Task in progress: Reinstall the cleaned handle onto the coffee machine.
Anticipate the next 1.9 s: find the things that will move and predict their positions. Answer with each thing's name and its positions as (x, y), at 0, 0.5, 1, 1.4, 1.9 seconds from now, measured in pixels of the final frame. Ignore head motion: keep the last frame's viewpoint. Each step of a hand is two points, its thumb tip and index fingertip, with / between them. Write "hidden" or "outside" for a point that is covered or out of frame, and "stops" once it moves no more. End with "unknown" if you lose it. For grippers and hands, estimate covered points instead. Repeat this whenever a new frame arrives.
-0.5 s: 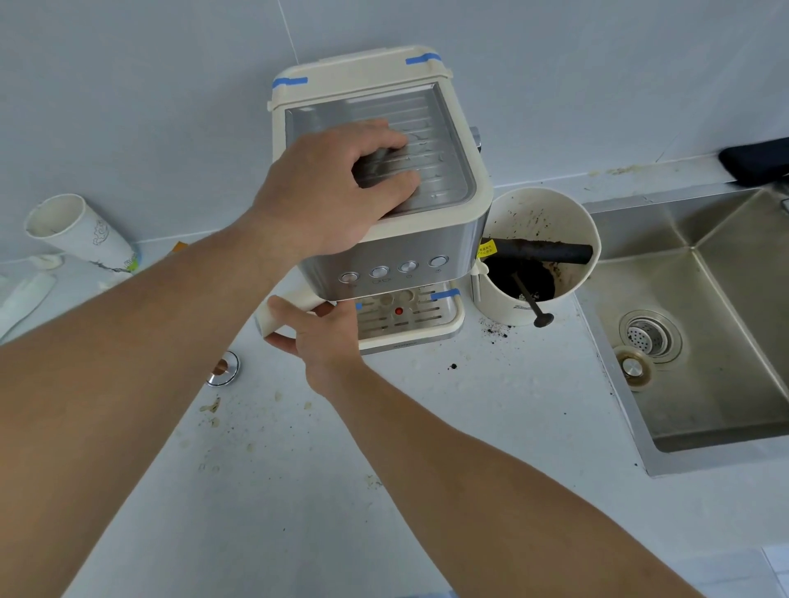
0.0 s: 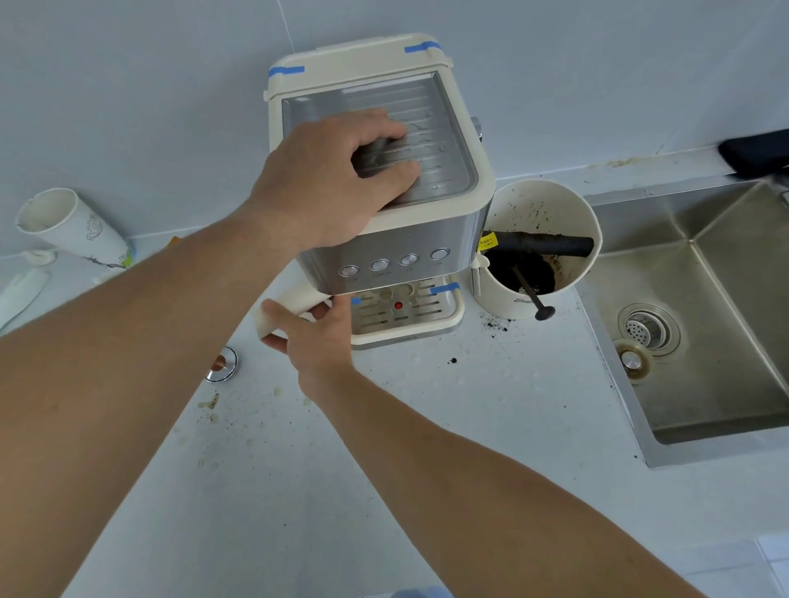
cream portafilter handle: (288, 306) (344, 335) (396, 337) stops
left hand: (418, 157)/(409, 121) (418, 159)/(408, 120) (413, 166)/(406, 124) (413, 164)/(409, 123) (386, 147)/(379, 167)
right hand: (264, 305)/(303, 280) (312, 359)/(329, 314) (370, 371)/(374, 328) (372, 372)/(373, 324) (399, 355)/(393, 326)

